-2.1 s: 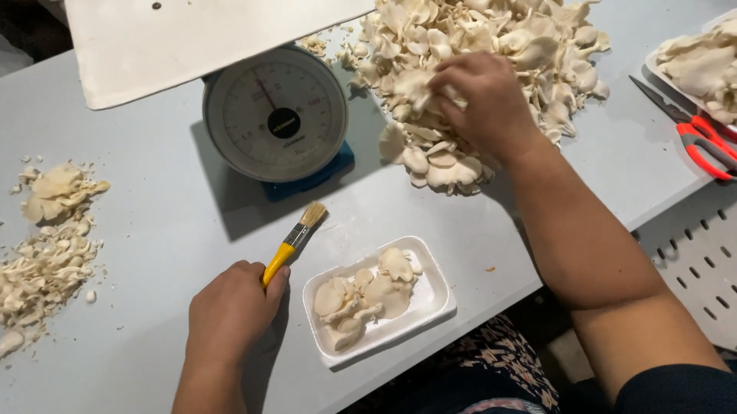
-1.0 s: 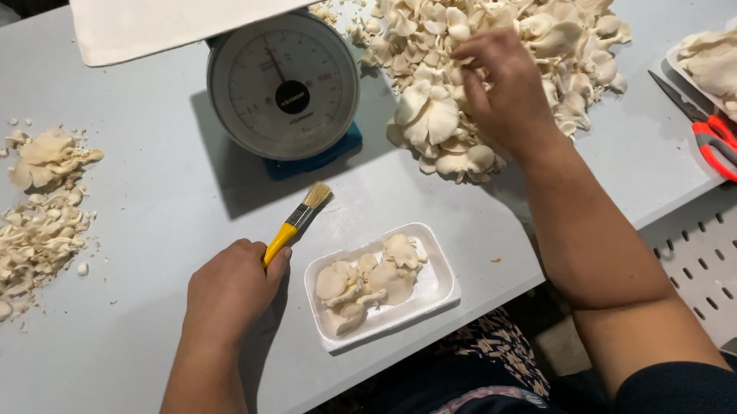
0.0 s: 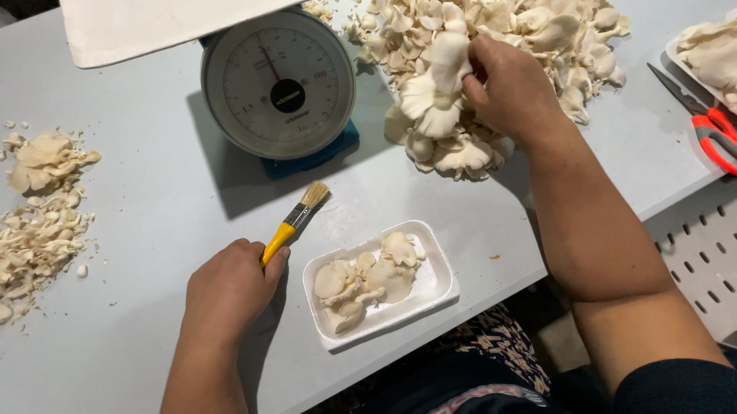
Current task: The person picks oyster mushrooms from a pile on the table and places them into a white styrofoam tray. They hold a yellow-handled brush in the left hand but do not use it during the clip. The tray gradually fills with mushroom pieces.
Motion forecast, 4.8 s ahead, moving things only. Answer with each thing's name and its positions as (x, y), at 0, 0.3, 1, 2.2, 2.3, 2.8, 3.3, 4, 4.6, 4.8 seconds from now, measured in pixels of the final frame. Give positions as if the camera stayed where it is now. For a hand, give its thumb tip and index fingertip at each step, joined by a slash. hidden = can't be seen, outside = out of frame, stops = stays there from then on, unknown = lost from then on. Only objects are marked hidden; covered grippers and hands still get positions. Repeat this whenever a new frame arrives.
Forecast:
yellow-handled brush: (290, 225) (290, 224) (290, 226) (289, 229) (289, 227) (289, 227) (311, 214) (309, 213) (275, 211) (279, 214)
large oyster mushroom cluster: (431, 108) (431, 108) (431, 108) (401, 77) (394, 87) stops
round white oyster mushroom cap: (449, 60) (464, 41) (379, 174) stops
broad cream oyster mushroom: hidden hidden hidden hidden hidden hidden (373, 163) (348, 171) (394, 271) (406, 285)
left hand: (282, 249)/(263, 281) (281, 248)/(262, 280) (281, 250)/(264, 282) (280, 251)/(261, 284) (280, 250)/(261, 284) (281, 248)/(263, 281) (301, 240)/(284, 263) (295, 239)/(281, 262) (264, 236)/(246, 266) (268, 238)/(249, 269)
right hand: (471, 77)/(472, 73) (475, 63)/(475, 51) (451, 109)/(430, 88) (423, 85)/(430, 69) (420, 114)/(428, 102) (429, 126)/(436, 122) (392, 131)/(390, 123) (376, 151)/(370, 143) (432, 264)/(421, 261) (430, 275)/(431, 269)

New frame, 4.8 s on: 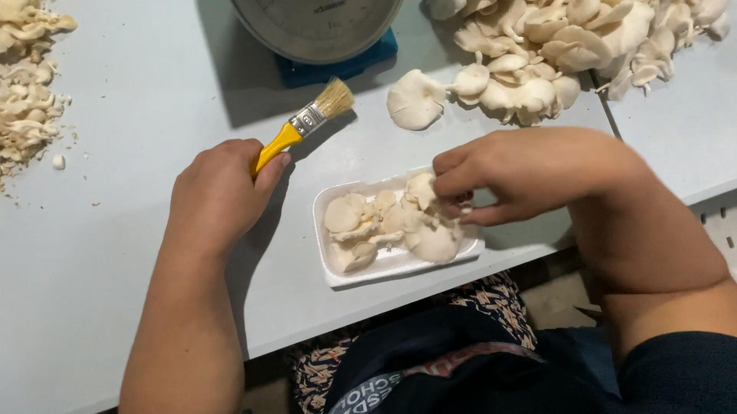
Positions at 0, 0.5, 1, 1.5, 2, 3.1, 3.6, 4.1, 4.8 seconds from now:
yellow-handled brush: (295, 130) (306, 140) (316, 145) (313, 144) (312, 144) (310, 135) (323, 128) (317, 129) (308, 129)
white styrofoam tray: (398, 227) (398, 227) (375, 205) (371, 195) (370, 190) (390, 193) stops
broad cream oyster mushroom: (433, 231) (428, 245) (409, 203) (399, 187) (399, 180) (423, 182) stops
small rounded oyster mushroom: hidden hidden hidden hidden hidden hidden (532, 23) (490, 90) (497, 90)
left hand: (279, 157)/(255, 189) (294, 165)/(265, 195) (300, 169)/(271, 199) (296, 169)/(276, 194) (296, 169)/(281, 191) (297, 160)/(269, 191) (307, 154)/(282, 182) (301, 155)/(276, 185) (293, 157)/(276, 175)
right hand: (461, 224)/(463, 218) (440, 260)/(438, 216) (424, 214)/(428, 173) (409, 201)/(416, 186) (406, 185)/(415, 177) outside outside (507, 69)/(495, 63) unknown

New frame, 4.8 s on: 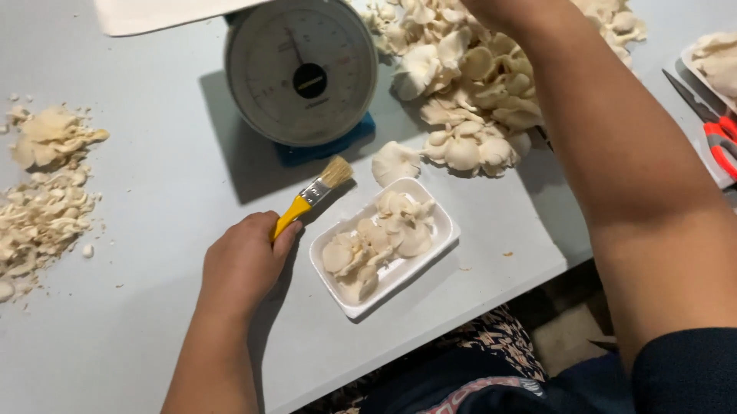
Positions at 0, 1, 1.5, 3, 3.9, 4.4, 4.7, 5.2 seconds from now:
yellow-handled brush: (305, 200) (307, 201) (305, 203) (308, 189) (279, 183) (273, 189) stops
small fan-shaped oyster mushroom: hidden outside (493, 21) (352, 157) (358, 170) (368, 238) (373, 233) (398, 267)
left hand: (294, 226)/(280, 243) (296, 224)/(277, 251) (295, 224)/(271, 255) (290, 223)/(289, 231) (267, 221)/(256, 223) (256, 226)/(252, 231) (254, 226)/(251, 231) (260, 220)/(250, 242)

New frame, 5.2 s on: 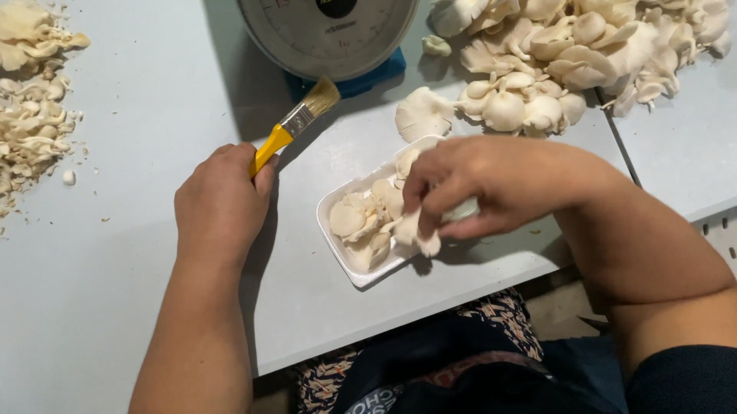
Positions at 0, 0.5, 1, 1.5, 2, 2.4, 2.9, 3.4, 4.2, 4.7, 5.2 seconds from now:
yellow-handled brush: (286, 131) (288, 137) (300, 145) (297, 146) (298, 147) (298, 147) (299, 146) (300, 141) (339, 143) (281, 133) (280, 142)
small fan-shaped oyster mushroom: (416, 232) (399, 223) (409, 223) (409, 223) (409, 223) (409, 223) (409, 223) (409, 223) (409, 223) (409, 223) hidden
wide flat oyster mushroom: hidden hidden hidden hidden outside outside outside outside (406, 91) (384, 194) (387, 193)
left hand: (266, 163)/(254, 186) (273, 164)/(254, 190) (284, 170)/(262, 197) (283, 173)/(260, 201) (283, 171)/(260, 202) (284, 172)/(260, 202) (286, 171)/(262, 203) (290, 168)/(265, 196) (314, 180)/(305, 177) (267, 168)/(254, 179) (270, 168)/(247, 203)
right hand: (432, 235)/(425, 234) (415, 243)/(422, 234) outside (614, 1)/outside outside outside outside outside (440, 83)/(435, 70) (410, 186)/(404, 176) (434, 173)/(409, 160)

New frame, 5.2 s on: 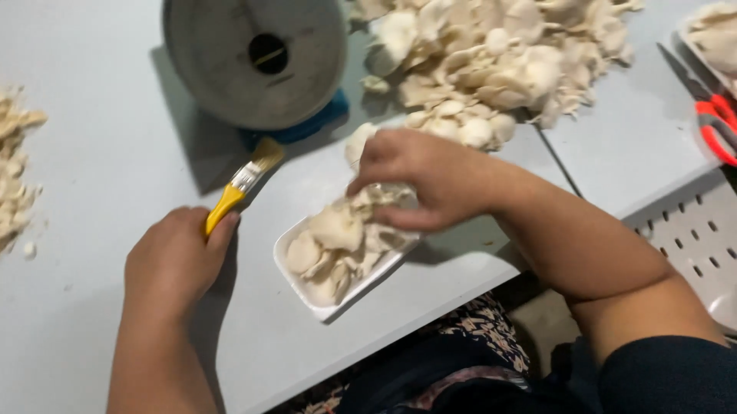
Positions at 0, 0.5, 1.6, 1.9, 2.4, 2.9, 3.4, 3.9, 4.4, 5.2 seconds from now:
yellow-handled brush: (237, 190) (238, 189) (323, 202) (263, 175) (270, 185) (277, 195) (283, 198) (291, 200) (322, 205) (265, 184)
tiny oyster mushroom cap: hidden hidden (373, 156) (384, 172) (384, 231) (388, 232) (388, 232) (388, 232) (388, 232) hidden
small pale oyster mushroom cap: hidden hidden hidden hidden hidden hidden hidden (502, 18) (372, 169) (385, 212)
left hand: (230, 215)/(211, 251) (231, 213)/(213, 247) (308, 232)/(292, 236) (255, 217)/(245, 221) (256, 218)/(246, 228) (268, 220)/(241, 250) (272, 223)/(248, 253) (277, 224)/(254, 252) (304, 235)/(287, 244) (255, 223)/(242, 229)
right hand: (376, 203)/(353, 193) (617, 35)/(625, 43) (381, 151)/(367, 150) (390, 166)/(376, 168) (404, 225)/(407, 219) (530, 34)/(524, 39) (490, 57)/(481, 54) (515, 15)/(512, 24) (382, 150)/(377, 149) (393, 191)/(387, 194)

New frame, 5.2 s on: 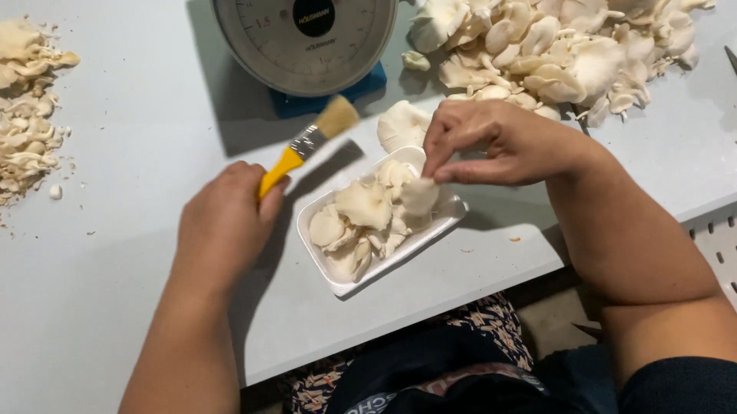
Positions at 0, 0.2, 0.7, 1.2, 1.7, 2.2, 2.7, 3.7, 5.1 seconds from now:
yellow-handled brush: (295, 154) (285, 149) (288, 159) (294, 164) (301, 161) (347, 143) (344, 151) (281, 133) (274, 151)
small pale oyster mushroom cap: (419, 195) (412, 213) (404, 207) stops
smooth oval oyster mushroom: hidden hidden hidden hidden hidden (402, 101) (400, 87) (333, 216) (315, 220)
left hand: (281, 192)/(267, 197) (269, 185)/(259, 197) (272, 189)/(259, 201) (278, 191)/(265, 204) (287, 190)/(271, 204) (335, 174)/(312, 190) (324, 183)/(306, 193) (269, 163)/(257, 183) (265, 175)/(238, 205)
right hand: (431, 175)/(423, 177) (418, 185)/(412, 191) (433, 158)/(427, 152) (547, 34)/(546, 33) (548, 15)/(543, 3) (425, 94)/(411, 84) (423, 91)/(421, 76) (331, 242)/(334, 228) unknown

